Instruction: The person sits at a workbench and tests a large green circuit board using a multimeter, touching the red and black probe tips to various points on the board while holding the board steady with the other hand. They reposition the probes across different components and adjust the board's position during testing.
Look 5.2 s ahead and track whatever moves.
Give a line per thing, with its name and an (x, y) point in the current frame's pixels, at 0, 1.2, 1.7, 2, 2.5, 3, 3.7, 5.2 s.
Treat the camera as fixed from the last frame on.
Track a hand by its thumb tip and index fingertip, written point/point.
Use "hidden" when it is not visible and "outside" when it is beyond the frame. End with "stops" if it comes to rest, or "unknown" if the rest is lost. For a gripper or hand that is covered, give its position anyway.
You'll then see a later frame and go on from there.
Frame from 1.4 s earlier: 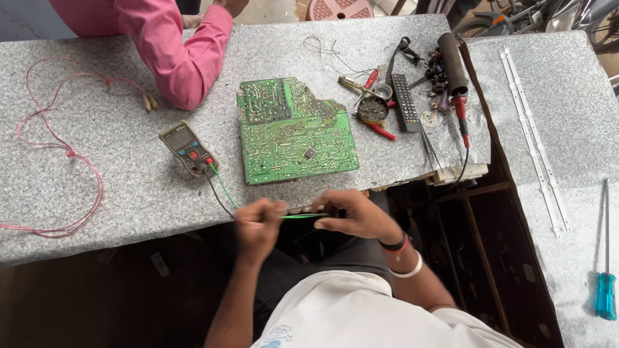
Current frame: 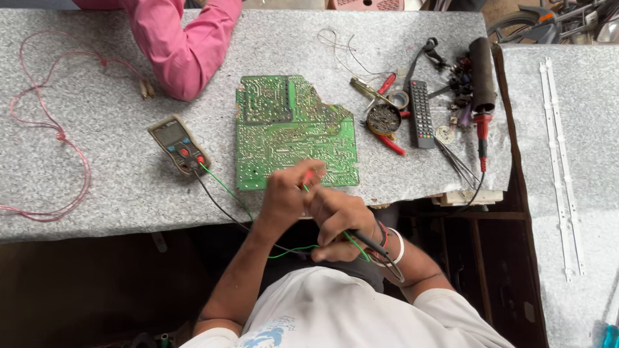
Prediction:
green circuit board: (295, 133) (295, 136) (299, 137) (304, 150) (291, 154) (284, 150) stops
red multimeter probe with green lead: (308, 179) (246, 87) (252, 99) (257, 107) (241, 107) (228, 105) (229, 105) (234, 104)
black multimeter probe: (368, 242) (344, 92) (352, 93) (350, 94) (344, 94) (331, 95) (336, 92) (339, 88)
left hand: (326, 180)/(324, 162) (261, 80)/(264, 86) (261, 89)/(268, 97) (263, 99)/(270, 88) (252, 99)/(260, 89) (235, 104)/(249, 91) (235, 103)/(250, 89) (241, 102)/(254, 92)
right hand: (317, 255)/(329, 238) (319, 103)/(314, 99) (326, 107)/(320, 109) (327, 107)/(321, 111) (318, 110)/(313, 110) (308, 112)/(303, 113) stops

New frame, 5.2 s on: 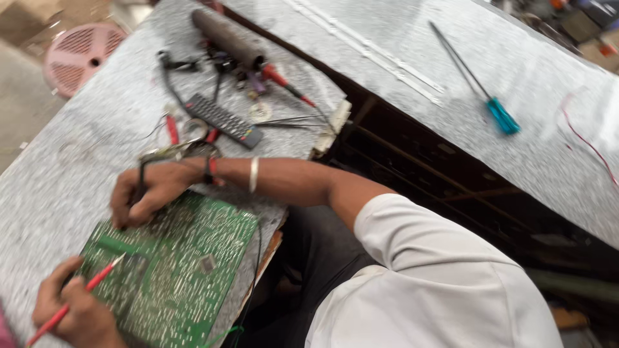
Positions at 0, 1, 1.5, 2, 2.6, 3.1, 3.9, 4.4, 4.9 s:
green circuit board: (169, 269) (178, 247) (189, 253) (160, 258) (179, 244) (176, 247) (177, 251) (189, 240) (181, 251)
red multimeter probe with green lead: (77, 296) (87, 277) (93, 278) (74, 287) (85, 274) (85, 273) (88, 271) (89, 271) (84, 281)
black multimeter probe: (141, 178) (150, 170) (172, 166) (199, 191) (227, 216) (216, 214) (207, 216) (202, 206) (226, 170)
left hand: (81, 287)/(82, 263) (80, 265)/(82, 251) (85, 264)/(84, 256) (76, 285)/(73, 269) (76, 262)/(65, 246) (77, 262)/(71, 243) (76, 255)/(93, 268) (76, 256)/(91, 273) (71, 266)/(82, 274)
right hand: (141, 221)/(137, 224) (146, 205)/(145, 211) (158, 175)/(145, 165) unknown

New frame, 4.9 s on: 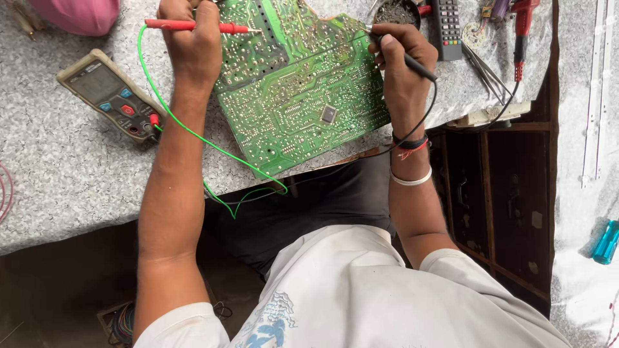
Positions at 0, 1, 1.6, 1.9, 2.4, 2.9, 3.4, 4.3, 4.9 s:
green circuit board: (295, 87) (287, 89) (291, 82) (293, 82) (295, 82) (280, 91) (290, 85) (291, 83) (294, 81)
red multimeter probe with green lead: (201, 26) (192, 28) (203, 22) (203, 21) (205, 20) (186, 28) (200, 25) (205, 19) (208, 18)
black multimeter probe: (406, 60) (388, 64) (386, 65) (387, 62) (387, 61) (374, 68) (383, 63) (383, 68) (373, 74)
left hand: (205, 1)/(204, 17) (197, 8)/outside (209, 2)/outside (209, 1)/outside (210, 1)/outside (193, 11)/outside (204, 6)/outside outside (213, 0)/outside
right hand: (388, 37)/(375, 29) (370, 46)/(364, 35) (368, 42)/(362, 29) (368, 41)/(362, 29) (366, 39)/(360, 27) (359, 51)/(358, 35) (364, 47)/(359, 34) (360, 49)/(358, 31) (349, 62)/(343, 45)

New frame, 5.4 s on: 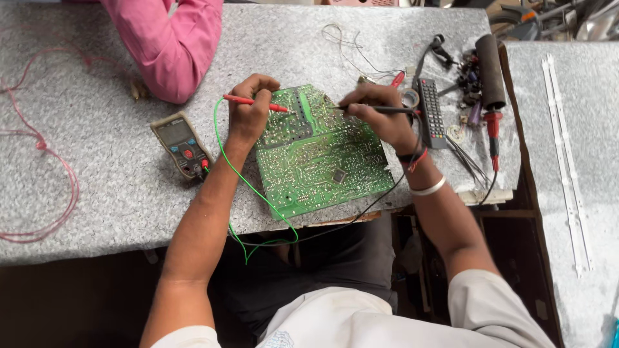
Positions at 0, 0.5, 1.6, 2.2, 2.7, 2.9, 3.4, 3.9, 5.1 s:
red multimeter probe with green lead: (258, 103) (258, 105) (254, 106) (266, 110) (292, 92) (292, 93) (290, 92) (292, 95) (296, 102)
black multimeter probe: (380, 109) (351, 100) (351, 105) (348, 92) (354, 96) (359, 87) (359, 89) stops
left hand: (265, 91)/(275, 86) (266, 93)/(276, 87) (262, 94)/(274, 89) (296, 99)/(281, 103) (315, 94)/(312, 83) (318, 92)/(316, 82) (318, 95)/(316, 86) (322, 98)/(320, 89) (325, 103)/(321, 92)
right hand: (352, 107)/(346, 105) (323, 108)/(319, 108) (325, 118)/(317, 114) (325, 93)/(315, 81) (320, 95)/(322, 87) (327, 86)/(329, 72) (327, 91)/(328, 78) (328, 94)/(327, 81) (326, 99)/(327, 85)

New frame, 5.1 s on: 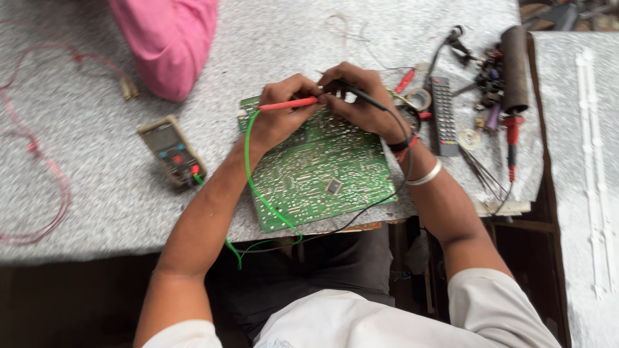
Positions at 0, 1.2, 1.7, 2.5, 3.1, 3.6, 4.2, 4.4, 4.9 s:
green circuit board: (317, 162) (300, 172) (298, 174) (312, 166) stops
red multimeter probe with green lead: (290, 103) (265, 82) (269, 80) (286, 77) (289, 82) (292, 87) (284, 76) (286, 76) (290, 76)
black multimeter probe: (360, 95) (346, 115) (339, 120) (350, 111) (356, 111) (358, 113) (355, 118) (359, 115) (352, 119)
left hand: (322, 104)/(317, 93) (299, 109)/(287, 113) (300, 110)/(290, 114) (315, 106)/(303, 111) (323, 111)/(313, 107) (318, 112)/(318, 102) (309, 110)/(308, 107) (309, 107)/(309, 104) (314, 110)/(311, 109)
right hand: (322, 100)/(324, 85) (315, 118)/(312, 108) (312, 124)/(310, 112) (319, 113)/(317, 102) (327, 110)/(324, 104) (331, 110)/(329, 104) (328, 118)/(319, 105) stops

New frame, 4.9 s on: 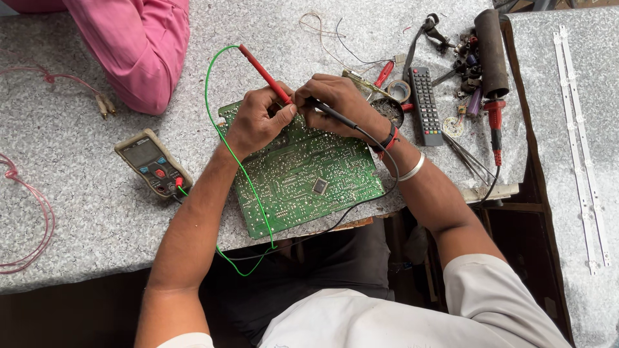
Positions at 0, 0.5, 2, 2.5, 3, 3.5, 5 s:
green circuit board: (302, 164) (300, 165) (304, 152) (305, 159) (307, 164) stops
red multimeter probe with green lead: (267, 76) (264, 79) (240, 74) (259, 89) hidden hidden hidden
black multimeter probe: (334, 114) (328, 116) (341, 92) (365, 70) (350, 94) (348, 102) (345, 105)
left hand: (295, 108)/(292, 108) (294, 110)/(291, 109) (255, 75)/(247, 77) (270, 88)/(259, 85) (269, 95)/(260, 90) (266, 96)/(258, 92) (264, 97)/(256, 92)
right hand: (307, 112)/(302, 103) (298, 116)/(299, 101) (312, 83)/(300, 79) (342, 74)/(335, 79) (348, 91)/(338, 100) (352, 94)/(344, 103) (345, 99)/(340, 109)

